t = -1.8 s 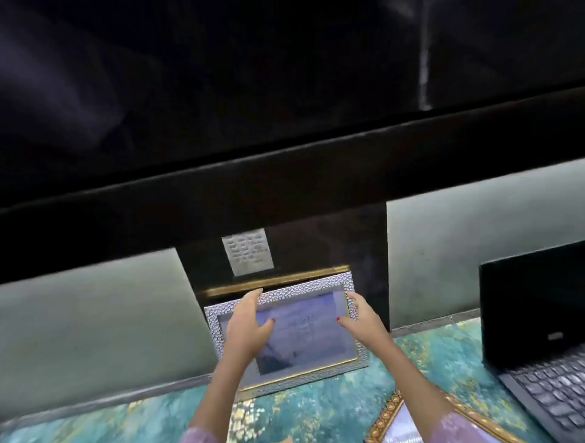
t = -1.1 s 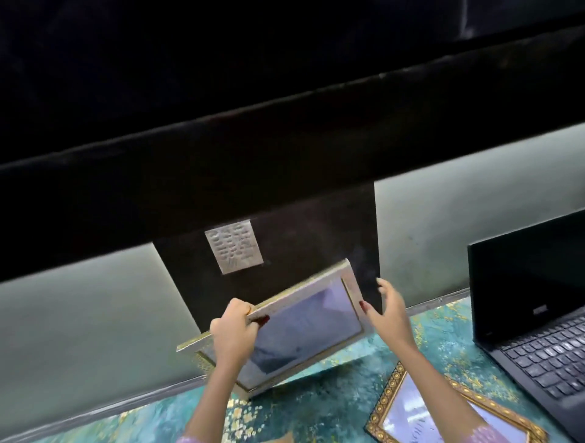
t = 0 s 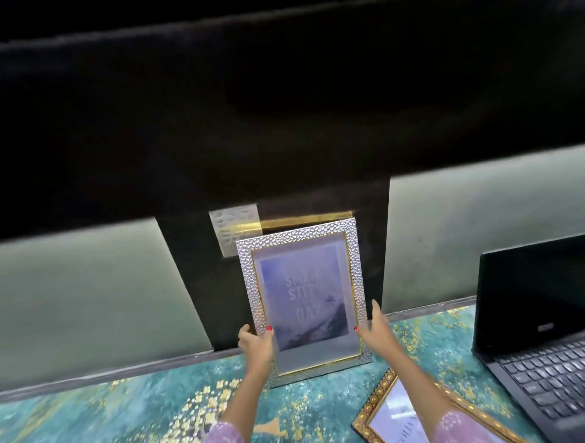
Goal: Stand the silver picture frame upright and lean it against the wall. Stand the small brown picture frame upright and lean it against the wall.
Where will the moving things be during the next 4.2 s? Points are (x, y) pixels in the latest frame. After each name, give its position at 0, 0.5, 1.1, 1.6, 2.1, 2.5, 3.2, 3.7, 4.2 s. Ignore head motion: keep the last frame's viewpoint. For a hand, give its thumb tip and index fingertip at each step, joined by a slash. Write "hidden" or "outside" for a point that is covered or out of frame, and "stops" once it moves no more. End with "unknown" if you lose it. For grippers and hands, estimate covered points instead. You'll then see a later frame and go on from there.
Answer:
small brown "Success" picture frame: (409, 422) (409, 422) outside outside (460, 356) (440, 307) (437, 296) (425, 295) (424, 288)
left hand: (270, 330)/(249, 329) (349, 425)/(339, 399) (391, 442)/(366, 417) (409, 427)/outside (356, 346)/(365, 347) (384, 366)/(392, 358) (416, 319)/(374, 298) (415, 322)/(372, 303) (419, 305)/(389, 293)
right hand: (354, 327)/(372, 300) outside/(429, 419) outside/(485, 405) (464, 427)/(460, 400) (489, 367)/(500, 345) (466, 312)/(464, 295) (454, 293)/(449, 280) (448, 290)/(443, 281) (442, 276)/(446, 256)

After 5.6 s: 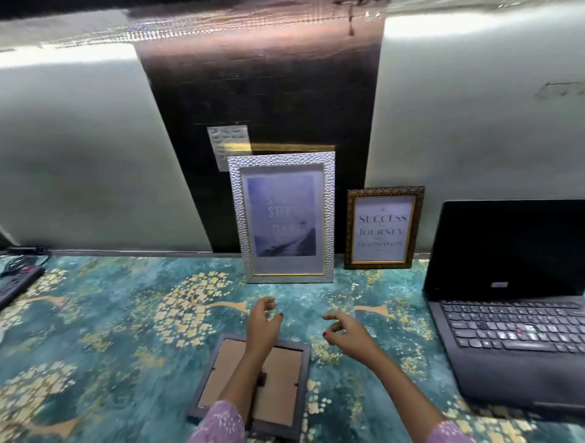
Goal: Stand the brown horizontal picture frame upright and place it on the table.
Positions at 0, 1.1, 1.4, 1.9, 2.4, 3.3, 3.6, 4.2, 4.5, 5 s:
brown horizontal "Great Things" picture frame: (253, 384) (271, 314) (299, 306) (313, 312) (322, 327) (350, 315) (333, 317) (334, 322) (334, 330) (338, 329)
left hand: (281, 315)/(275, 303) (241, 288)/(242, 299) (295, 305)/(288, 295) (317, 316)/(315, 324) (302, 332)/(305, 338) (300, 303)/(303, 323) (306, 288)/(314, 301) (302, 297)/(306, 302) (300, 303)/(306, 311) (296, 314)/(302, 317)
right hand: (324, 335)/(323, 321) (306, 329)/(306, 322) (322, 305)/(321, 300) (315, 284)/(321, 271) (322, 299)/(344, 267) (316, 294)/(342, 281) (309, 300)/(323, 282) (364, 314)/(380, 304) (365, 320)/(373, 317) (367, 326)/(373, 320)

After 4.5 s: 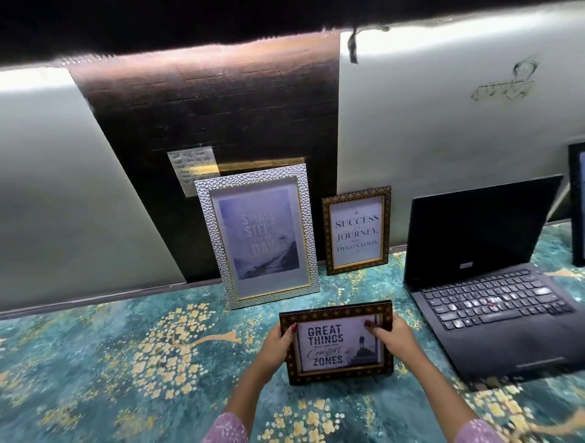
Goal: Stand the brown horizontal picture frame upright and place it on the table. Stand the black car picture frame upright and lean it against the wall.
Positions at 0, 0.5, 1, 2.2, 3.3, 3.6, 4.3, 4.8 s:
brown horizontal "Great Things" picture frame: (338, 343) (341, 341) (348, 343) (440, 333) hidden hidden hidden hidden
black car picture frame: (579, 203) (579, 203) (579, 203) (579, 203) (582, 210) outside outside (578, 218)
left hand: (297, 322)/(304, 328) (294, 334)/(300, 335) (294, 342)/(278, 330) outside outside/(582, 200) outside (571, 222)/(536, 223) (583, 247)/(540, 249)
right hand: (363, 325)/(370, 321) (366, 330)/(370, 323) (382, 339)/(386, 310) outside outside outside outside outside

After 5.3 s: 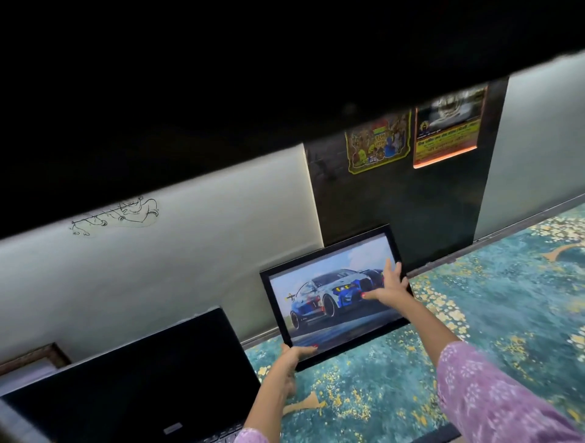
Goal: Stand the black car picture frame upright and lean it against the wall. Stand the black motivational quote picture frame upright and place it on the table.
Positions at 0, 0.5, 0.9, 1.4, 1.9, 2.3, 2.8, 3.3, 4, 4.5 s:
black "Stay Focused" picture frame: outside outside outside outside outside outside outside (448, 417) (457, 428) (451, 416)
left hand: (320, 349)/(292, 343) (320, 361)/(301, 347) outside/(392, 418) outside outside outside outside (412, 386)/(398, 378) (416, 351)/(422, 374) (392, 351)/(386, 369)
right hand: (361, 296)/(386, 260) (361, 333)/(369, 299) (429, 418)/(419, 397) outside outside outside outside (465, 427)/(450, 414) outside/(487, 435) (492, 435)/(499, 438)

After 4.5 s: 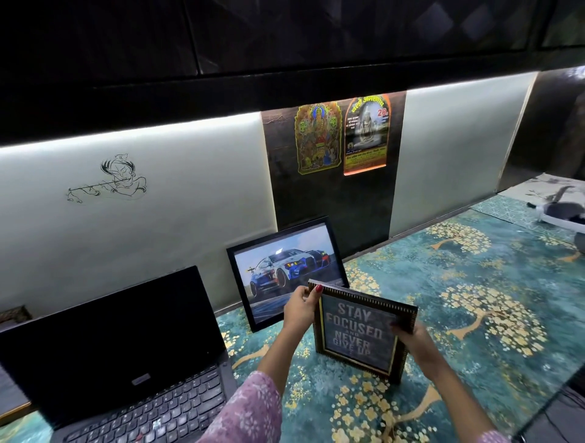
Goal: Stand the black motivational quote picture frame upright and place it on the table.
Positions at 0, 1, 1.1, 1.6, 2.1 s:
black "Stay Focused" picture frame: (360, 332) (345, 364) (346, 361) (344, 330) (341, 338)
left hand: (322, 283)/(318, 298) (320, 377)/(329, 373) (319, 357)/(337, 360) (335, 343)/(339, 338) (328, 358)/(331, 362)
right hand: (376, 322)/(382, 328) (367, 366)/(363, 350) (371, 359)/(364, 343) (353, 315)/(364, 294) (363, 322)/(368, 305)

